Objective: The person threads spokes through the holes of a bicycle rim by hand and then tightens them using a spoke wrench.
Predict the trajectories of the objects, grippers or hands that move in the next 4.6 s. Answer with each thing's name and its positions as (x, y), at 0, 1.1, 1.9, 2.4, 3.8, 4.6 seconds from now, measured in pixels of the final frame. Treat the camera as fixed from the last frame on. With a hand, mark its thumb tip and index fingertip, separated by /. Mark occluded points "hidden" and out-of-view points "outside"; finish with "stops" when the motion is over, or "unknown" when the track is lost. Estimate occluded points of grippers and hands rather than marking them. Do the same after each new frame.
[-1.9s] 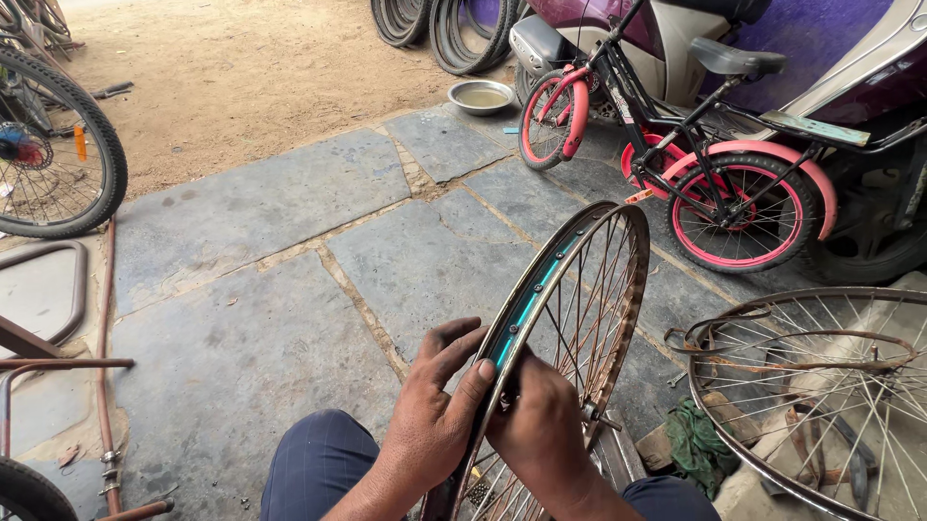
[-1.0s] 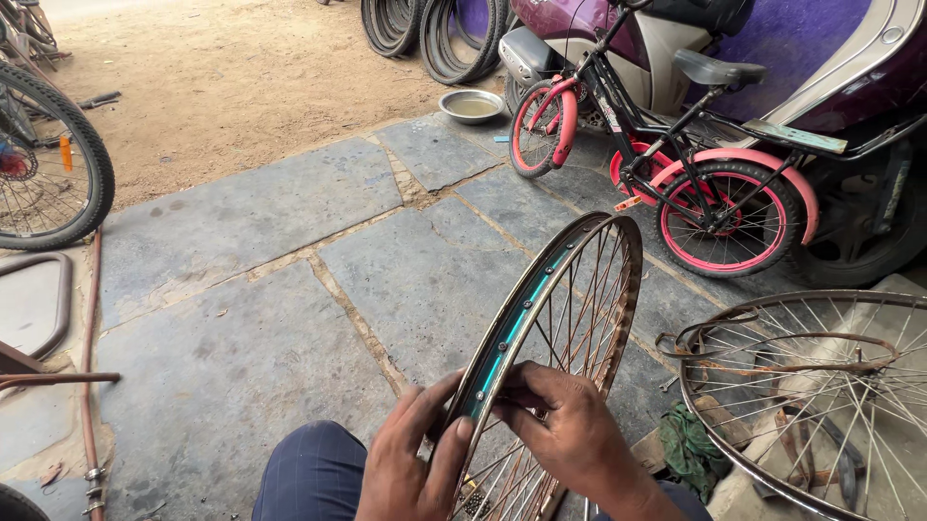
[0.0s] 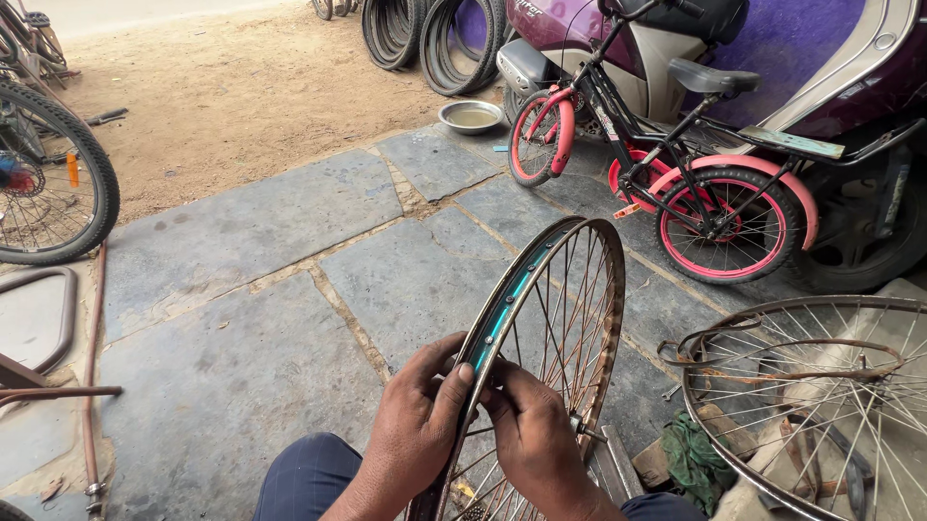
small round metal spoke wrench: (492, 385) (488, 403) (496, 406) (501, 407) (475, 399) hidden
left hand: (467, 370)/(466, 336) (468, 374)/(468, 354) (462, 383)/(445, 340) (437, 422)/(435, 374) (460, 368)/(457, 326) (467, 372)/(465, 328)
right hand: (486, 387)/(476, 368) (460, 393)/(484, 386) (476, 421)/(473, 402) (486, 423)/(501, 411) (459, 419)/(472, 389) (489, 410)/(478, 396)

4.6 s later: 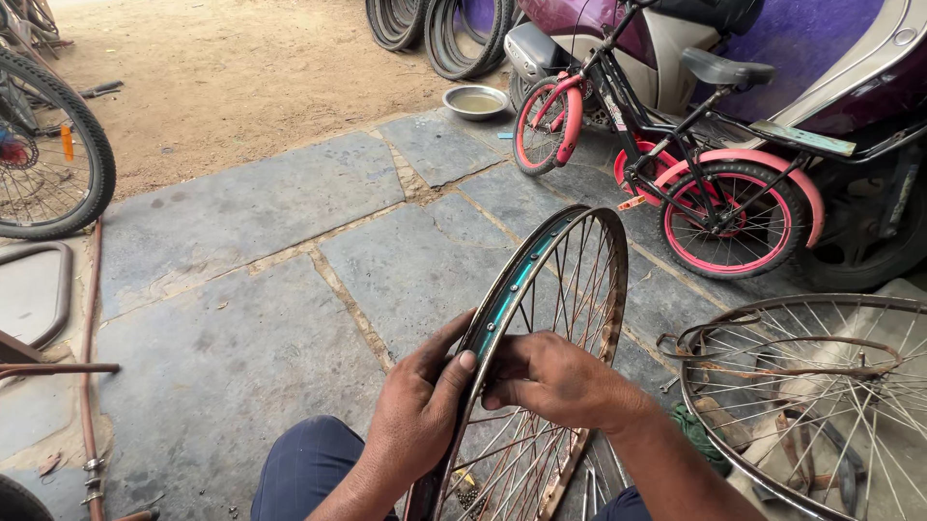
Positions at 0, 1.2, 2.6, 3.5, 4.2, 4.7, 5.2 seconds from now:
small round metal spoke wrench: hidden (489, 373) (515, 355) hidden hidden (474, 374) hidden
left hand: (470, 357)/(469, 313) (472, 349)/(469, 309) (444, 404)/(438, 363) (477, 349)/(472, 311) (469, 349)/(464, 311) (455, 346)/(450, 312) (463, 358)/(460, 324)
right hand: (491, 395)/(481, 381) (466, 383)/(472, 372) (513, 360)/(518, 353) (488, 377)/(482, 356) (474, 391)/(472, 356) (471, 390)/(472, 357) (476, 377)/(463, 359)

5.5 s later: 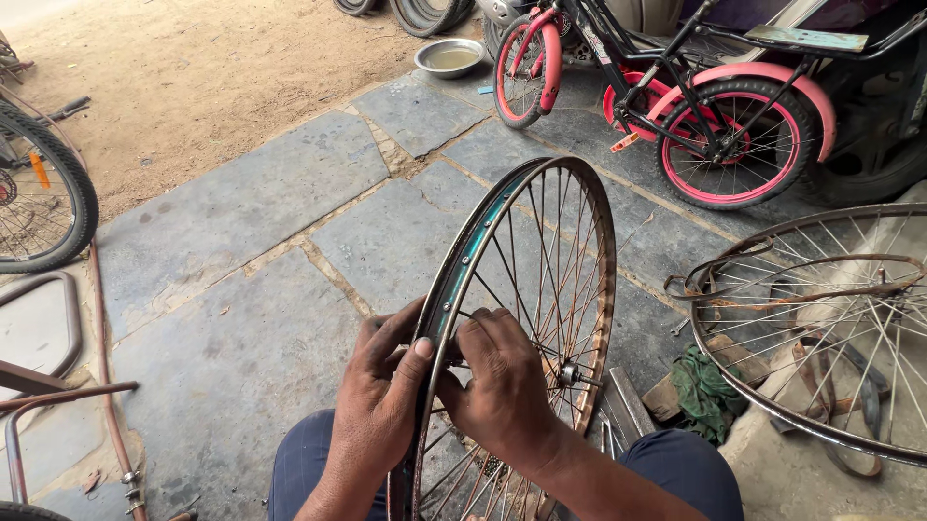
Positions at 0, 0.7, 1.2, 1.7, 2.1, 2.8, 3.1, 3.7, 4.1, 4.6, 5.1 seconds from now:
left hand: (426, 339)/(424, 305) (452, 345)/(448, 303) (455, 339)/(455, 301) (451, 328)/(446, 287) (453, 331)/(451, 288) (455, 351)/(457, 304) (455, 352)/(458, 316) (437, 363)/(439, 327) (425, 396)/(428, 351) (438, 373)/(434, 335) (440, 345)/(436, 305)
right hand: (423, 369)/(450, 334) (482, 372)/(470, 336) (464, 375)/(456, 362) (460, 365)/(456, 356) (458, 358)/(457, 331) (494, 369)/(483, 373) (494, 390)/(485, 389) (476, 352)/(454, 342) (464, 346)/(458, 341) (466, 378)/(457, 368) (463, 343)/(450, 351)

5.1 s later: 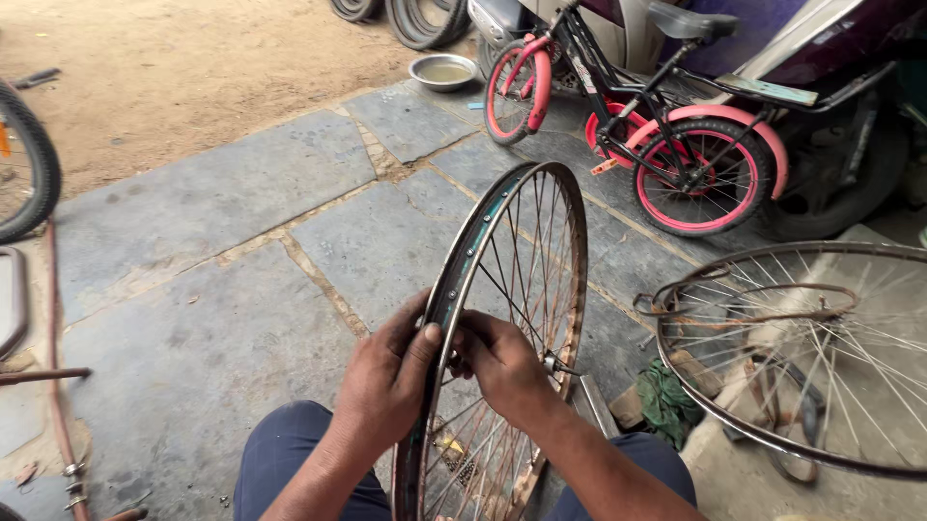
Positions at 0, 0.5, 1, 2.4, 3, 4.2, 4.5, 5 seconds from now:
rusty spoked bicycle wheel with teal rim strip: (495, 355) (498, 344) (509, 333) (494, 346) (485, 344) (499, 334) (497, 331) (490, 330)
small round metal spoke wrench: hidden hidden (453, 335) hidden (495, 313) (456, 315) (453, 315) (454, 298)
left hand: (435, 328)/(431, 291) (428, 308)/(431, 287) (430, 307)/(427, 293) (435, 301)/(445, 280) (427, 315)/(429, 286) (435, 299)/(437, 274) (433, 295)/(435, 270) (423, 291)/(425, 271)
right hand: (453, 329)/(440, 338) (436, 357)/(444, 320) (440, 332)/(458, 322) (449, 336)/(455, 330) (494, 323)/(504, 309) (463, 303)/(448, 290) (461, 300)/(450, 289) (439, 308)/(437, 289)

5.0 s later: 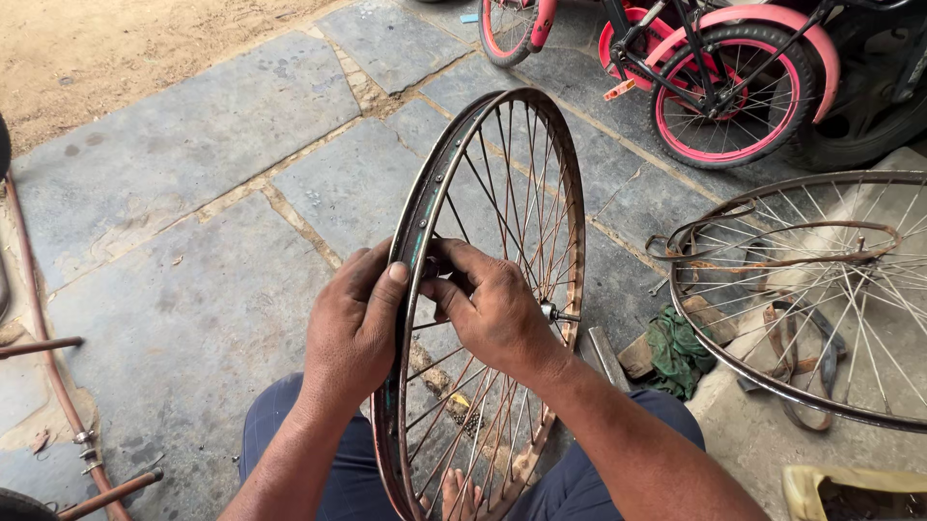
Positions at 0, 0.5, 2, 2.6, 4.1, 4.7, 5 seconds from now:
rusty spoked bicycle wheel with teal rim strip: (481, 307) (488, 303) (506, 312) (501, 304) (508, 313) (509, 312) (525, 319)
small round metal spoke wrench: (439, 271) (445, 280) hidden hidden hidden (476, 290) (477, 304)
left hand: (401, 265)/(404, 240) (409, 275)/(417, 239) (422, 270)/(427, 242) (436, 256)/(438, 228) (451, 244)/(453, 217) (457, 222)/(470, 218) (499, 210)/(505, 203)
right hand: (422, 283)/(419, 260) (413, 291)/(439, 268) (429, 351)/(423, 338) (448, 319)/(458, 314) (458, 309)/(454, 303) (454, 289)/(479, 287) (484, 280)/(503, 284)

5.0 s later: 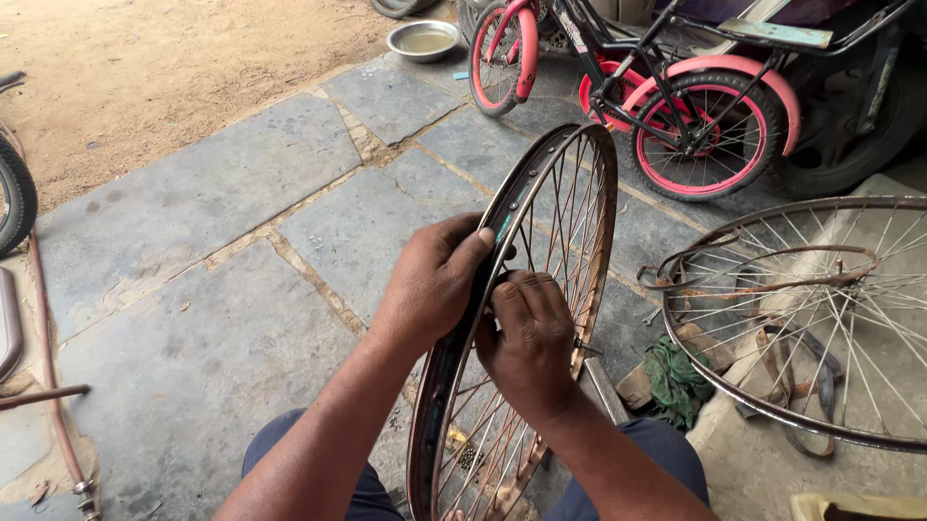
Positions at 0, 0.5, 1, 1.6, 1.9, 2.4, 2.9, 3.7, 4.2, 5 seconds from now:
rusty spoked bicycle wheel with teal rim strip: (514, 330) (526, 320) (518, 316) (523, 310) (519, 315) (518, 318) (526, 311) (520, 323) (520, 314) (521, 301)
small round metal spoke wrench: (471, 319) (473, 340) (471, 337) (468, 333) (466, 331) hidden hidden (485, 348) (463, 356) hidden
left hand: (486, 233)/(492, 228) (491, 228)/(501, 216) (478, 221)/(488, 216) (532, 259)/(494, 194) (508, 254)/(481, 180) (490, 257)/(475, 186) (535, 243)/(508, 184) (522, 241)/(508, 177) (508, 240)/(490, 183) (507, 224)/(484, 174)
right hand: (476, 296)/(493, 298) (479, 349)/(473, 335) (454, 338)/(454, 330) (448, 342)/(476, 324) (475, 335)/(469, 326) (449, 333)/(441, 329) (481, 334)/(501, 324) (494, 368)/(495, 345) (471, 350)/(460, 348) (466, 370)/(471, 353)

